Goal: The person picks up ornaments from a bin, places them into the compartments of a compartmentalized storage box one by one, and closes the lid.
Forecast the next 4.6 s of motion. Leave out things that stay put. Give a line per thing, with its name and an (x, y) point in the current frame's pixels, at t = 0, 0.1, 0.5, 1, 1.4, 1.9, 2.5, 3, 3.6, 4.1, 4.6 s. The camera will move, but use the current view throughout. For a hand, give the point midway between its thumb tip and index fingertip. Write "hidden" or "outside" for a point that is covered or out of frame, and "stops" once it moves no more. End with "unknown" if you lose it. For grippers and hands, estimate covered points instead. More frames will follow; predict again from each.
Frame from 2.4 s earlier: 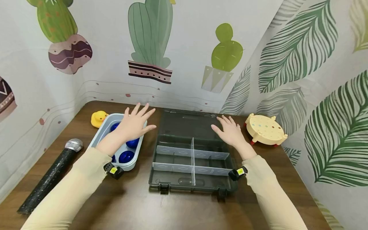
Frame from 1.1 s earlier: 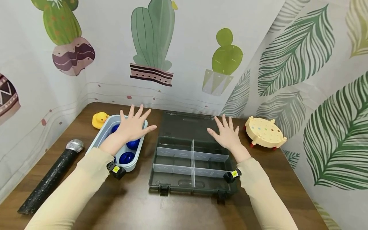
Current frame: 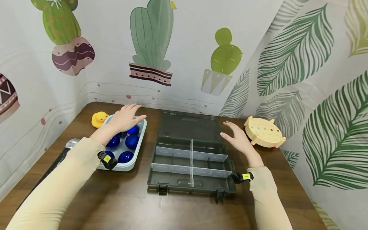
glittery blue ball ornament: (132, 142) (132, 142) (132, 142) (132, 142) (132, 142) (132, 142) (133, 142) (131, 142) (138, 121) (169, 110) (202, 121)
left hand: (143, 110) (142, 111) (136, 118) (134, 132) (134, 138) (134, 141) (136, 144) (134, 143) (139, 120) (172, 110) (207, 121)
right hand: (223, 128) (225, 130) (230, 138) (231, 146) (230, 148) (229, 151) stops

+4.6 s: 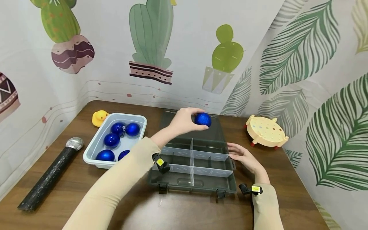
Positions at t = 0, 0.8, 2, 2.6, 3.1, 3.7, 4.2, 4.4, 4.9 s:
glittery blue ball ornament: (202, 120) (219, 143) (213, 146) (214, 148) stops
left hand: (207, 120) (223, 144) (217, 146) (215, 144) (183, 121) (139, 121) (136, 129) (136, 130) (136, 132)

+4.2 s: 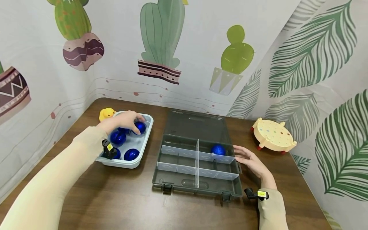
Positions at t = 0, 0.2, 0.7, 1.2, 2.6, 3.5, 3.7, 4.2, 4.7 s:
satin blue ball ornament: (139, 128) (139, 128) (139, 130) (139, 125) (176, 132) (180, 140) (180, 140) (179, 142) (179, 144)
left hand: (142, 128) (142, 129) (142, 131) (142, 126) (179, 132) (184, 141) (184, 142) (184, 142) (179, 134)

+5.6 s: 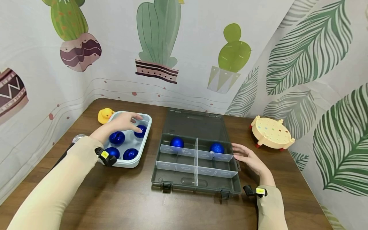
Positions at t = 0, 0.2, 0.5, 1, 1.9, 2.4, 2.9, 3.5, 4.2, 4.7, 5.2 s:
shiny blue ball ornament: (140, 131) (140, 131) (140, 131) (140, 130) (136, 125) (143, 115) (172, 116) (209, 132) (224, 154) (226, 160) (226, 161)
left hand: (142, 125) (143, 128) (144, 131) (143, 132) (140, 126) (147, 115) (178, 117) (215, 135) (229, 157) (232, 164) (232, 165)

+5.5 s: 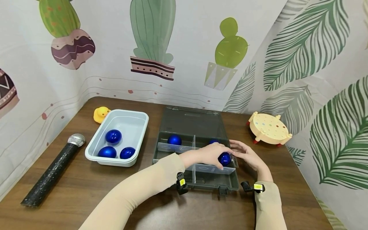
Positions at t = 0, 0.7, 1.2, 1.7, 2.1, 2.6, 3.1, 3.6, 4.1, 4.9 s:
shiny blue ball ornament: (113, 137) (113, 137) (113, 137) (113, 137) (113, 137) (113, 137) (114, 137) (115, 137) (117, 134) (142, 121)
left hand: (230, 161) (217, 161) (188, 138) (148, 122) (129, 124) (125, 134) (123, 141) (119, 141) (123, 138) (149, 122)

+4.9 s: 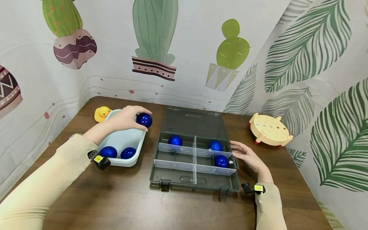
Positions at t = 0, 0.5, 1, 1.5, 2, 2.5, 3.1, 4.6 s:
shiny blue ball ornament: (144, 121) (170, 125) (196, 138) (205, 152) (207, 156) (206, 157) (204, 160) (205, 161)
left hand: (150, 122) (177, 127) (202, 141) (212, 156) (213, 159) (212, 160) (211, 159) (140, 139)

